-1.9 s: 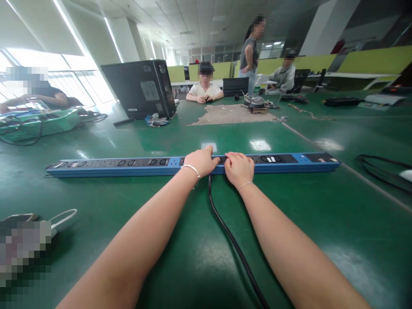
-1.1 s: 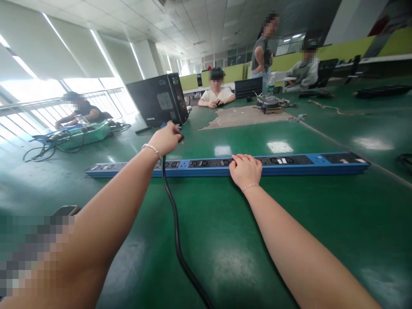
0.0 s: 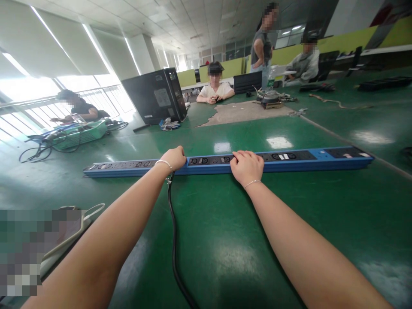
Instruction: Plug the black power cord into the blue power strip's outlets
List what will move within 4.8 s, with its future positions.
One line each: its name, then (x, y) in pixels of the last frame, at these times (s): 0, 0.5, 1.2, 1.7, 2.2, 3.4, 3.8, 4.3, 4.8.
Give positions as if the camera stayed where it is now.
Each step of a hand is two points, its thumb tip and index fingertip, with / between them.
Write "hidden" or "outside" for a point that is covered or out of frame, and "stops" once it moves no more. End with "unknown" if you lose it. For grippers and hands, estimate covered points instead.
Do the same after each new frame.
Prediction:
black power cord with plug: (175, 227) (178, 228) (179, 230) (165, 223) (149, 233) (153, 233) (151, 235) (151, 232) (151, 231)
left hand: (184, 158)/(183, 156) (185, 159)/(183, 157) (184, 159)/(183, 158) (154, 129)/(152, 129) (151, 158)/(150, 158) (156, 161)/(153, 160) stops

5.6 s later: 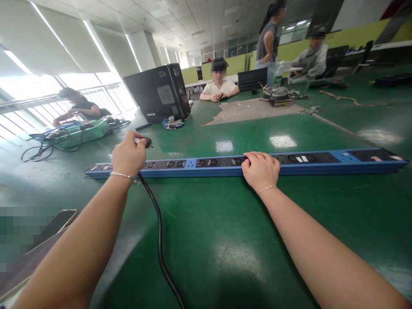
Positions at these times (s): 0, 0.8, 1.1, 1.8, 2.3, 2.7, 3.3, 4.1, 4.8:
black power cord with plug: (160, 219) (187, 231) (187, 231) (187, 232) (188, 234) (194, 230) (211, 231) (218, 234) (221, 236)
left hand: (145, 141)/(143, 140) (188, 160)/(186, 159) (190, 159)/(187, 159) (192, 160)/(189, 158) (192, 159)/(189, 158) (187, 150)/(183, 150) (222, 155)/(219, 156) (226, 154)/(222, 152) (227, 157)/(226, 154)

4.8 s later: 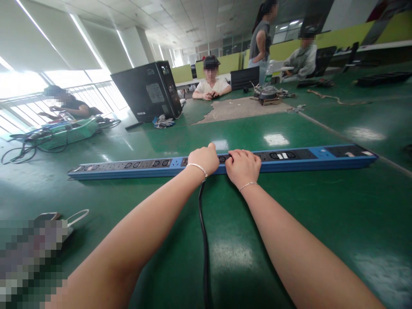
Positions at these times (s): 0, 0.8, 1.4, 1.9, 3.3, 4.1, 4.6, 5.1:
black power cord with plug: (204, 233) (204, 228) (209, 228) (210, 227) (287, 226) (282, 231) (302, 227) (346, 231)
left hand: (212, 155)/(211, 152) (201, 160)/(199, 155) (206, 168)/(201, 156) (207, 168)/(202, 156) unknown
right hand: (231, 158)/(228, 154) (233, 157)/(229, 152) (209, 162)/(205, 154) (211, 161)/(206, 153) (265, 152)/(262, 145) (261, 155)/(260, 147) (288, 145)/(290, 139) (315, 148)/(317, 147)

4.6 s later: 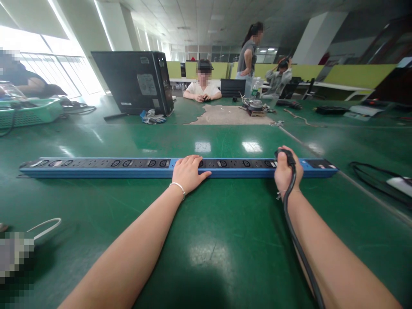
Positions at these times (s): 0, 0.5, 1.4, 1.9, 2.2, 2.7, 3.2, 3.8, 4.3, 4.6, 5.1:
black power cord with plug: (290, 227) (318, 228) (315, 233) (325, 232) (330, 232) (331, 230) (329, 232) (326, 228) (326, 230) (322, 228) (320, 228)
right hand: (282, 156)/(281, 150) (299, 159)/(299, 159) (293, 163)/(293, 159) unknown

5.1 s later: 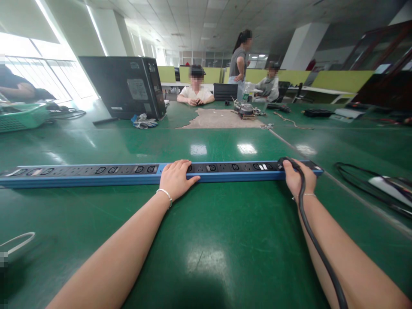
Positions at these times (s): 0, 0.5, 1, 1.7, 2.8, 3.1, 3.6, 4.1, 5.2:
black power cord with plug: (308, 229) (306, 229) (305, 229) (304, 228) (275, 229) (275, 230) (274, 232) (270, 236) (275, 235)
right hand: (286, 163)/(286, 161) (285, 163)/(285, 161) (283, 165)/(283, 163) (283, 160)/(282, 159) (250, 162)/(252, 161) (251, 162)/(251, 161) (248, 164)/(248, 163) (248, 168)/(250, 162) (251, 161)/(251, 157)

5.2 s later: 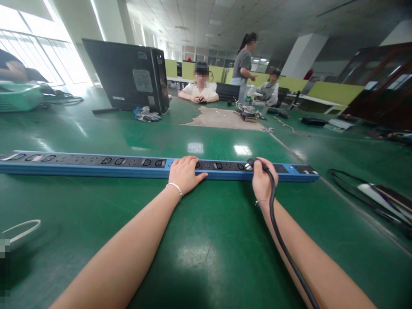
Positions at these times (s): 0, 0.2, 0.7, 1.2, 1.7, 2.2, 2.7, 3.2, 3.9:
black power cord with plug: (277, 232) (249, 230) (233, 227) (233, 228) (226, 231) (217, 235) (218, 236) (215, 237) (212, 233)
left hand: (206, 173)/(200, 161) (206, 174)/(200, 160) (206, 173)/(200, 161) (206, 174)/(200, 161) (204, 171)/(200, 162) (203, 171)/(200, 161) (205, 172)/(200, 160) (206, 172)/(213, 161) (209, 167)/(212, 163)
right hand: (258, 161)/(257, 158) (224, 164)/(223, 158) (212, 156)/(210, 154) (212, 157)/(211, 154) (205, 158)/(207, 155) (206, 163)/(207, 157) (208, 168)/(208, 158) (212, 178)/(211, 160) (213, 176)/(212, 161)

